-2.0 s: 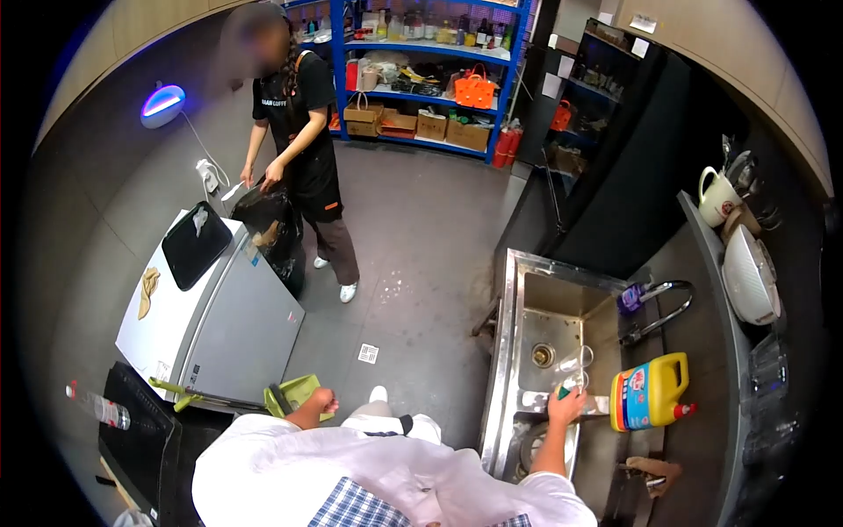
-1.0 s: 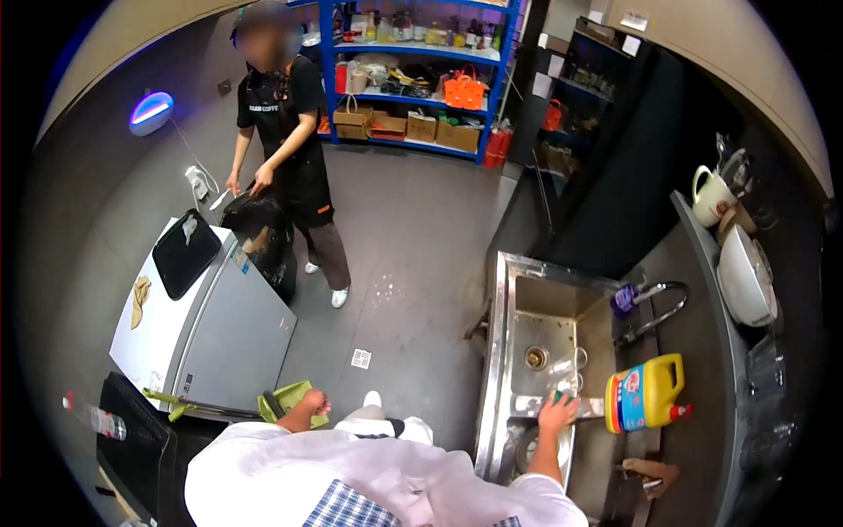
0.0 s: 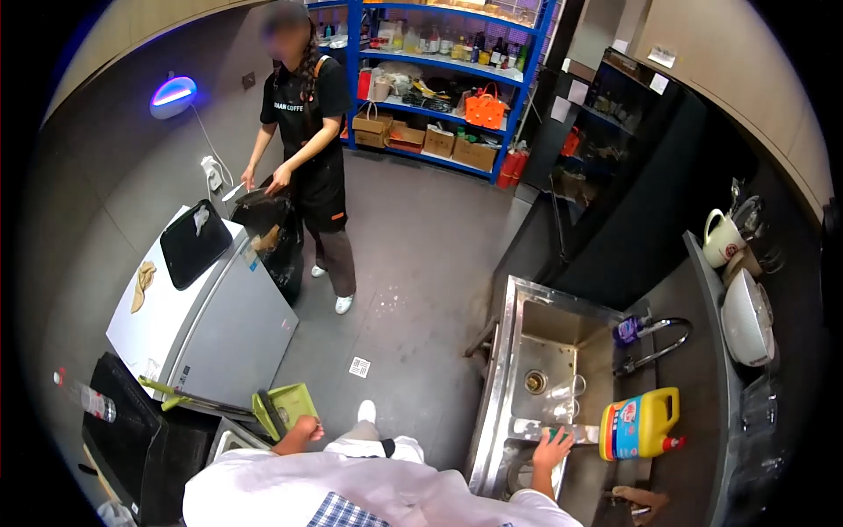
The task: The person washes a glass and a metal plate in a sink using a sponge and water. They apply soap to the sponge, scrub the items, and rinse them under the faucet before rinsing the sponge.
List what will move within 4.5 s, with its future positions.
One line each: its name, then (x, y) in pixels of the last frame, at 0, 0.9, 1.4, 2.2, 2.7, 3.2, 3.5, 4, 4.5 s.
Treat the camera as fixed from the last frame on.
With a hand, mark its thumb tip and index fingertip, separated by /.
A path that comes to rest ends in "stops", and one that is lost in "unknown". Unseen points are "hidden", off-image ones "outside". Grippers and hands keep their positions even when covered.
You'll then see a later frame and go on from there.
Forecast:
left hand: (317, 418)/(322, 423) (317, 409)/(320, 414) (324, 362)/(327, 369) (305, 420)/(300, 421) (331, 368)/(336, 372) (321, 393)/(322, 398) (306, 397)/(309, 402) (315, 370)/(318, 375) (304, 382)/(307, 388)
right hand: (548, 434)/(564, 428) (558, 425)/(571, 425) (547, 429)/(563, 424) (554, 440)/(572, 442) (555, 424)/(554, 439) (564, 419)/(558, 444) (559, 421)/(559, 443) (570, 426)/(568, 447) (569, 431)/(562, 445)

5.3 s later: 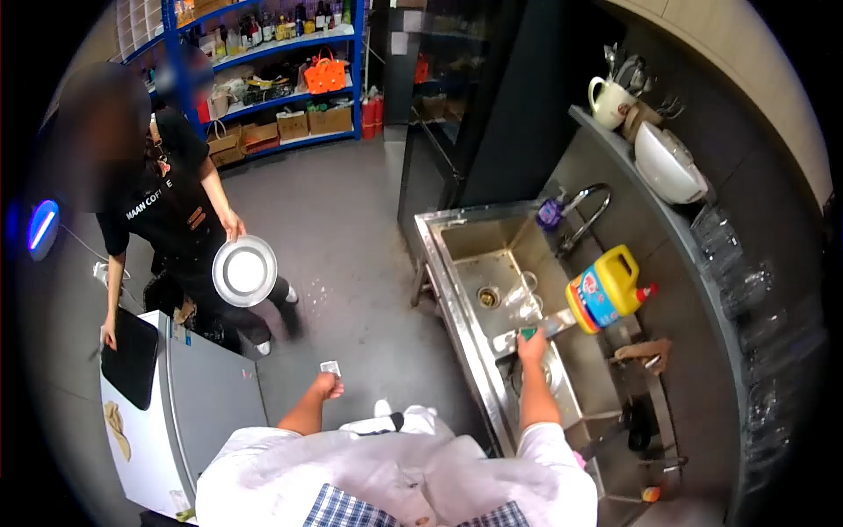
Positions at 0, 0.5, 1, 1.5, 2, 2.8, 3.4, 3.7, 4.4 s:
yellow and green sponge: (528, 333) (523, 331) (520, 334) (537, 329) (544, 358) (542, 411) (526, 414) (533, 424) (560, 483)
left hand: (336, 376)/(340, 378) (333, 398)/(339, 403) (333, 416)/(339, 423) (339, 412)/(343, 418) (348, 394)/(354, 396) (417, 385)/(413, 389) (529, 400)/(528, 407) (534, 414)/(535, 415) (497, 453)/(503, 453)
right hand: (521, 334)/(537, 327) (518, 336)/(536, 324) (514, 339)/(530, 324) (531, 332)/(546, 323) (560, 356)/(545, 351) (557, 414)/(548, 400) (608, 442)/(618, 441) (553, 432)/(549, 429) (557, 485)/(568, 491)

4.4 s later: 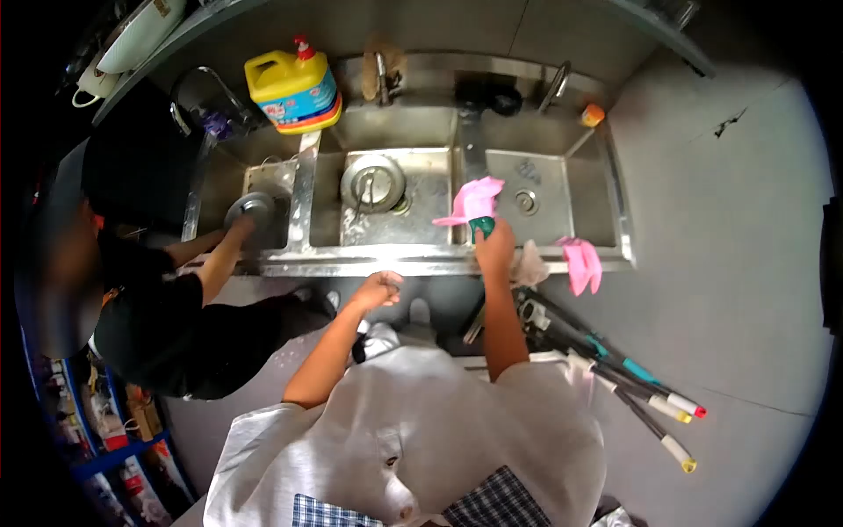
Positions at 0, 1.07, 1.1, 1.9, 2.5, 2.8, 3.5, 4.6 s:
yellow and green sponge: (482, 227) (456, 251) (445, 258) (330, 263) (282, 227) (286, 212) (289, 202) (288, 194)
left hand: (395, 291)/(401, 283) (355, 333)/(361, 332) (360, 328)/(366, 326) (317, 271)/(317, 278) (275, 232)/(277, 234) (282, 220)/(285, 221) (248, 295)/(252, 301) (285, 345)/(288, 345)
right hand: (481, 231)/(499, 220) (460, 262)/(464, 262) (453, 269)/(455, 268) (340, 254)/(343, 246) (286, 222)/(299, 206) (283, 214)/(288, 207) (294, 218)/(289, 190) (292, 197)/(287, 180)

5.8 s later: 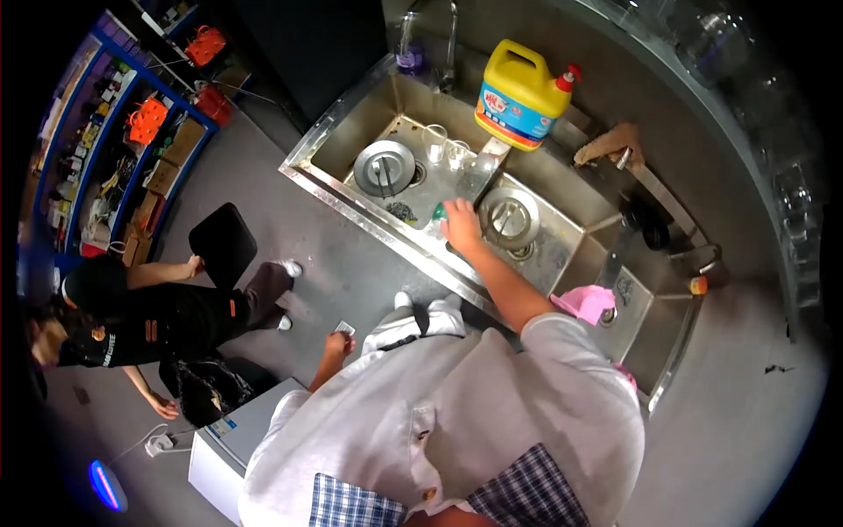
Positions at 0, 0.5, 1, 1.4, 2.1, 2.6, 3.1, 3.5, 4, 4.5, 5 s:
yellow and green sponge: (441, 212) (435, 229) (468, 197) (473, 200) (500, 160) (470, 178) (453, 203) (503, 218) (424, 193) (385, 199) (424, 209)
left hand: (345, 332)/(350, 335) (346, 321)/(353, 323) (331, 307)/(337, 310) (332, 303)/(338, 303) (339, 313)/(343, 314) (338, 296)/(343, 295) (330, 299)/(334, 300) (318, 280)/(327, 283) (412, 196)/(408, 169) (388, 198)/(388, 174) (426, 184)/(422, 196)
right hand: (447, 221)/(448, 204) (444, 235)/(445, 219) (470, 205)/(476, 190) (473, 206)/(480, 191) (497, 164)/(509, 162) (470, 178)/(479, 166) (454, 206)/(458, 188) (514, 213)/(500, 211) (450, 184)/(424, 178) (397, 179)/(366, 177) (435, 200)/(418, 194)

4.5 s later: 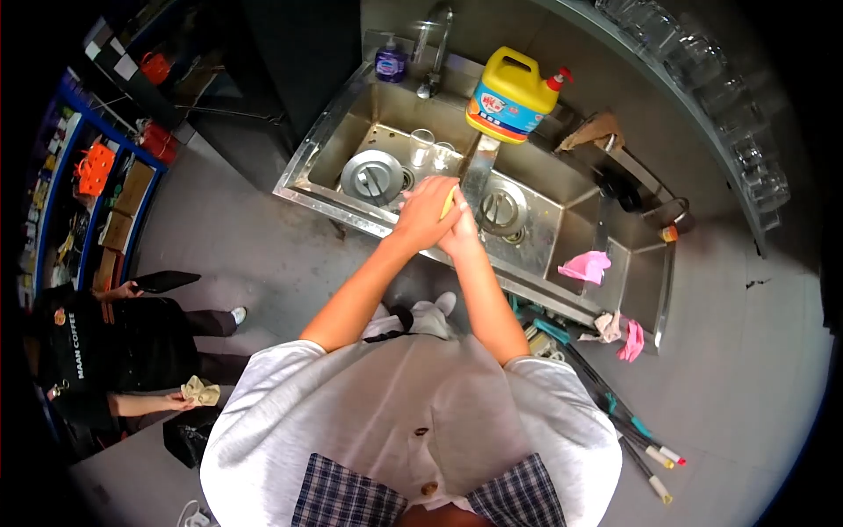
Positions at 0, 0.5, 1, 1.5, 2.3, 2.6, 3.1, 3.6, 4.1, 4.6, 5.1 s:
yellow and green sponge: (448, 202) (475, 207) (544, 195) (526, 199) (421, 82) (421, 83) (425, 81) (429, 79) (435, 79) (444, 94) (435, 99)
left hand: (454, 200)/(449, 177) (478, 184)/(471, 196) (406, 191)/(407, 188) (354, 204)/(359, 201) (345, 179)/(352, 177) (373, 127)/(380, 128) (402, 82)/(409, 83) (406, 73)/(415, 73) (408, 72)/(413, 73) (405, 71)/(412, 72) (400, 74)/(409, 73)
right hand: (456, 181)/(422, 182) (484, 197)/(460, 194) (557, 189)/(539, 182) (523, 192)/(523, 196) (415, 85)/(424, 72) (419, 84)/(425, 73) (423, 84)/(428, 72) (425, 80)/(430, 71) (434, 73)/(441, 66) (458, 79)/(451, 83) (441, 85)/(444, 83)

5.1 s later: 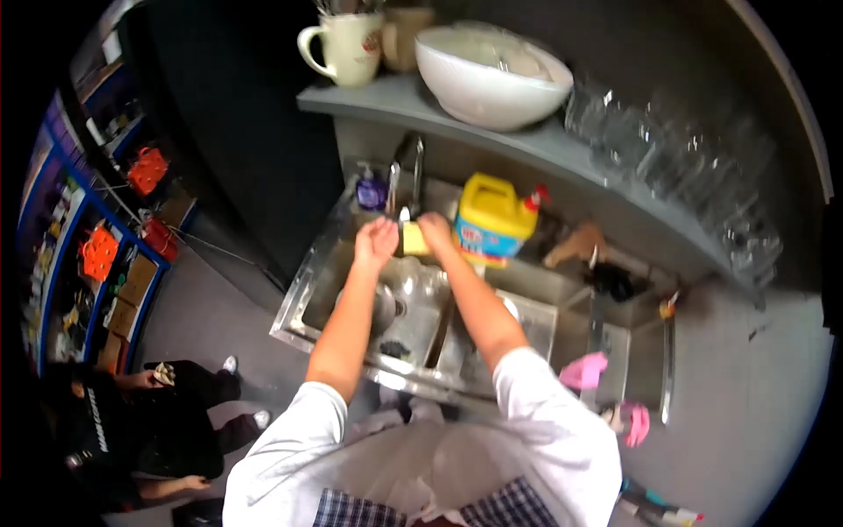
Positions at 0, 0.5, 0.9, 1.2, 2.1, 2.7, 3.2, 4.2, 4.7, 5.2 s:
yellow and green sponge: (415, 238) (410, 239) (407, 239) (404, 239) (405, 237) (418, 289) (447, 330) (424, 310) (420, 281) (403, 231)
clear glass mug: (407, 277) (407, 277) (407, 277) (407, 277) (407, 277) (407, 277) (408, 278) (383, 298) (380, 276) (381, 271)
left hand: (377, 222)/(385, 220) (380, 216)/(386, 215) (384, 221)/(391, 222) (383, 235)/(389, 233) (383, 269)/(389, 270) (372, 303)/(373, 308) (405, 275)/(403, 276) (369, 299)/(376, 283) (372, 268)/(373, 264) (365, 255)/(379, 257)
right hand: (419, 224)/(422, 219) (402, 214)/(406, 207) (404, 216)/(405, 215) (403, 216)/(406, 214) (404, 222)/(410, 225) (429, 269)/(420, 275) (463, 319)/(451, 318) (418, 285)/(406, 290) (416, 260)/(416, 256) (400, 207)/(406, 214)

